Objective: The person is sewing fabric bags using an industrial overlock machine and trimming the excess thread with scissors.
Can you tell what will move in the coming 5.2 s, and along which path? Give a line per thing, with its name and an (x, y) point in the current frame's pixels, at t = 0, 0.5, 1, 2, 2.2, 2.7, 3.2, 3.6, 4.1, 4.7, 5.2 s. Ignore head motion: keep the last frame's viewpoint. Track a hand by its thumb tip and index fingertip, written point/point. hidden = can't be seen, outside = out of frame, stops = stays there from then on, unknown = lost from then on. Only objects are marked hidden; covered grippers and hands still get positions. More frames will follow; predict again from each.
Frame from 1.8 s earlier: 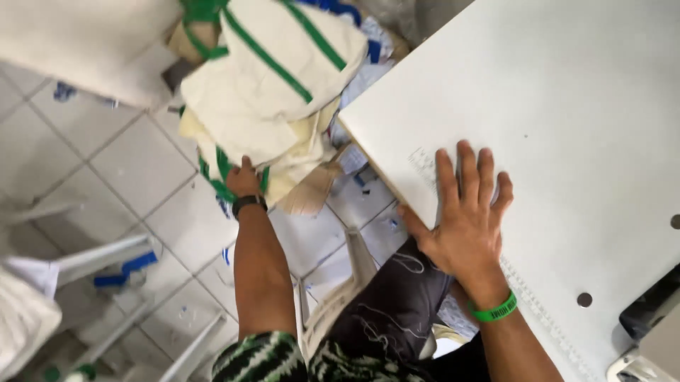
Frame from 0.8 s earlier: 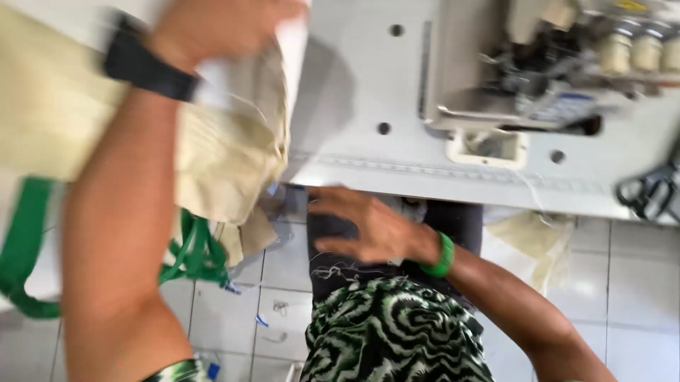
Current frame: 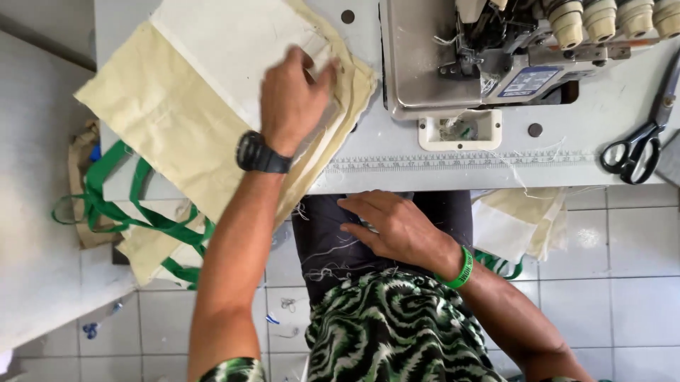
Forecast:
cream fabric bag with green handles: (218, 90) (222, 141) (212, 167) (284, 165) (286, 174) (296, 163) (328, 79) (364, 91) (341, 130) (366, 125) (377, 158)
left hand: (336, 62)/(317, 71) (255, 184)/(249, 185) (272, 205)/(265, 183) (233, 101)/(243, 93) (239, 130)/(244, 125) (256, 68)/(251, 61) outside outside outside outside (455, 51)/(455, 32)
right hand: (343, 230)/(340, 201) (362, 172)/(359, 158) (341, 199)/(327, 193) (366, 168)/(352, 145) (365, 183)/(347, 169) (390, 159)/(391, 142) (399, 176)/(396, 167) (440, 144)/(454, 131) (470, 129)/(472, 125) (476, 131)/(487, 113) (429, 184)/(438, 201)

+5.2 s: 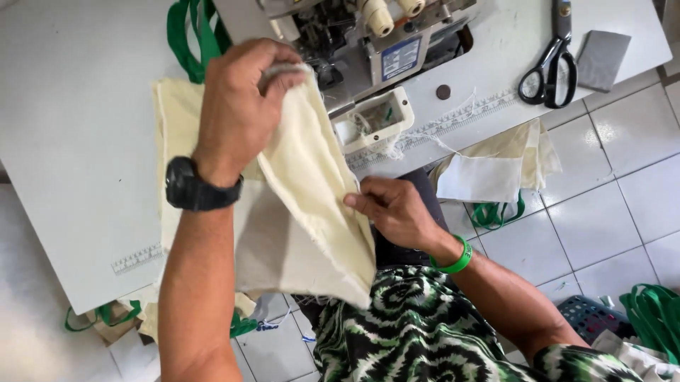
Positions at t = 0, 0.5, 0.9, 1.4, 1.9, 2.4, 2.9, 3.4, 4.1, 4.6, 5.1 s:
cream fabric bag with green handles: (278, 202) (302, 201) (312, 200) (325, 194) (324, 196) (318, 186) (312, 186) (310, 178) (277, 154) (272, 135) (264, 128)
left hand: (307, 73)/(293, 58) (327, 102)/(329, 89) (330, 103)/(320, 84) (341, 103)/(337, 77) (350, 113)/(350, 79) (332, 103)/(329, 85) (327, 107)/(323, 83) (323, 97)/(321, 70) (272, 30)/(278, 21) (244, 1)/outside (384, 221)/(349, 180)
right hand: (348, 200)/(367, 211) (366, 218)/(369, 222) (379, 208)/(376, 209) (388, 200)/(382, 201) (390, 206)/(383, 204) (382, 200)/(377, 200) (380, 213)/(391, 219) (378, 203)/(394, 219) (346, 145)/(365, 152) (338, 116)/(370, 112) (381, 170)/(389, 151)

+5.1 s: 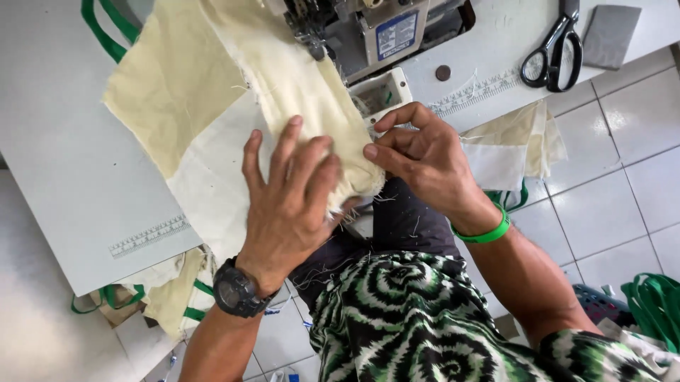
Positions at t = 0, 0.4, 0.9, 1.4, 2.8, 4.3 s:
cream fabric bag with green handles: (244, 106) (238, 128) (238, 114) (241, 88) (195, 48) (139, 47)
left hand: (371, 203)/(334, 161) (353, 199)/(344, 164) (348, 170)/(320, 148) (319, 170)/(325, 143) (291, 122)/(310, 105) (257, 44)/(275, 22)
right hand: (368, 151)/(376, 131) (385, 165)/(363, 163) (376, 175)/(381, 182) (371, 179)/(379, 182) (340, 87)/(331, 92) (538, 76)/(571, 49)

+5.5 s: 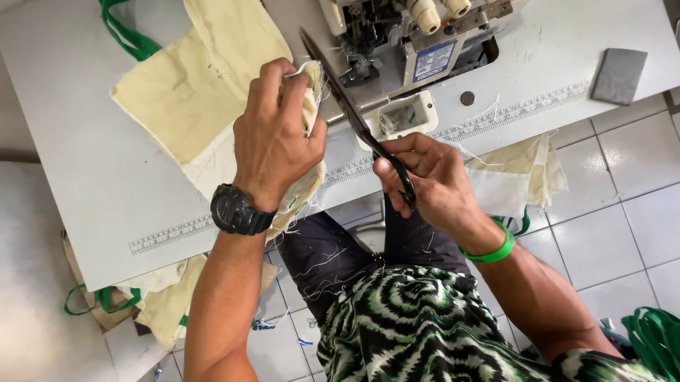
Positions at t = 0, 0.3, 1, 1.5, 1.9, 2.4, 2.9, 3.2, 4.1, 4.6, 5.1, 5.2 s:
cream fabric bag with green handles: (218, 106) (211, 101) (290, 126) (344, 143) (293, 170) (288, 152) (299, 154) (301, 151) (298, 161) (296, 151) (298, 163) (299, 160)
black-handled scissors: (356, 117) (465, 212) (596, 47) (564, 56) stops
left hand: (317, 111)/(302, 79) (296, 105)/(282, 97) (529, 11)/(520, 4) (331, 67)/(326, 82) (339, 90)/(325, 91) (365, 101)/(361, 82) (354, 82)/(348, 64) (343, 75)/(344, 65) (341, 70)/(346, 65) (354, 136)/(339, 96) (354, 116)/(353, 80) (354, 115)/(355, 79)
right hand: (381, 162)/(385, 156) (500, 255)/(483, 224) (548, 103)/(551, 93) (379, 151)/(378, 135) (357, 139)/(366, 153) (380, 139)/(375, 154) (371, 101)/(398, 139) (368, 81)/(390, 122) (383, 141)/(383, 149) (372, 153)/(384, 161) (373, 169)/(393, 182) (378, 174)/(387, 182)

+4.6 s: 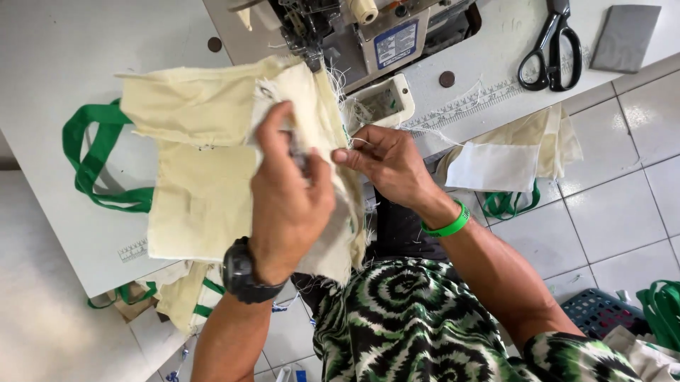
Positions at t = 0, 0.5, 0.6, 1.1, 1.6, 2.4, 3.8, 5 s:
cream fabric bag with green handles: (250, 164) (257, 174) (258, 170) (278, 174) (276, 172) (274, 160) (264, 162) (258, 136)
left hand: (311, 143)/(286, 103) (311, 119)/(305, 79) (311, 118)/(307, 78) (305, 104)/(303, 69) (283, 72)/(292, 49) (264, 34)/(259, 54) (320, 96)/(306, 73) (293, 77)/(291, 60)
right hand: (338, 157)/(353, 163) (344, 171)/(367, 183) (350, 175)/(363, 182) (358, 173)/(363, 183) (349, 150)/(354, 161) (344, 111)/(359, 109) (350, 141)/(368, 163) (335, 117)/(351, 119)

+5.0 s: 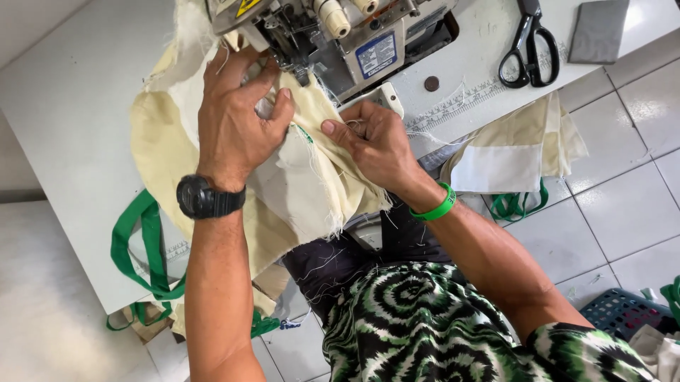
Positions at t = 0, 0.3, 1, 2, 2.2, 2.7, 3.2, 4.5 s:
cream fabric bag with green handles: (255, 149) (244, 143) (227, 140) (219, 141) (216, 145) (218, 143) (214, 129) (197, 108)
left hand: (284, 93)/(281, 79) (275, 78)/(270, 60) (320, 184)/(324, 140) (308, 192)/(326, 181) (304, 196)/(325, 181) (325, 186)/(328, 178) (339, 198)/(305, 117) (313, 157)/(299, 104)
right hand: (325, 126)/(340, 128) (313, 118)/(335, 114) (349, 172)/(359, 184) (301, 91)/(322, 95) (358, 78)/(362, 68) (340, 185)/(336, 177) (341, 175)/(341, 173) (321, 133)/(317, 133)

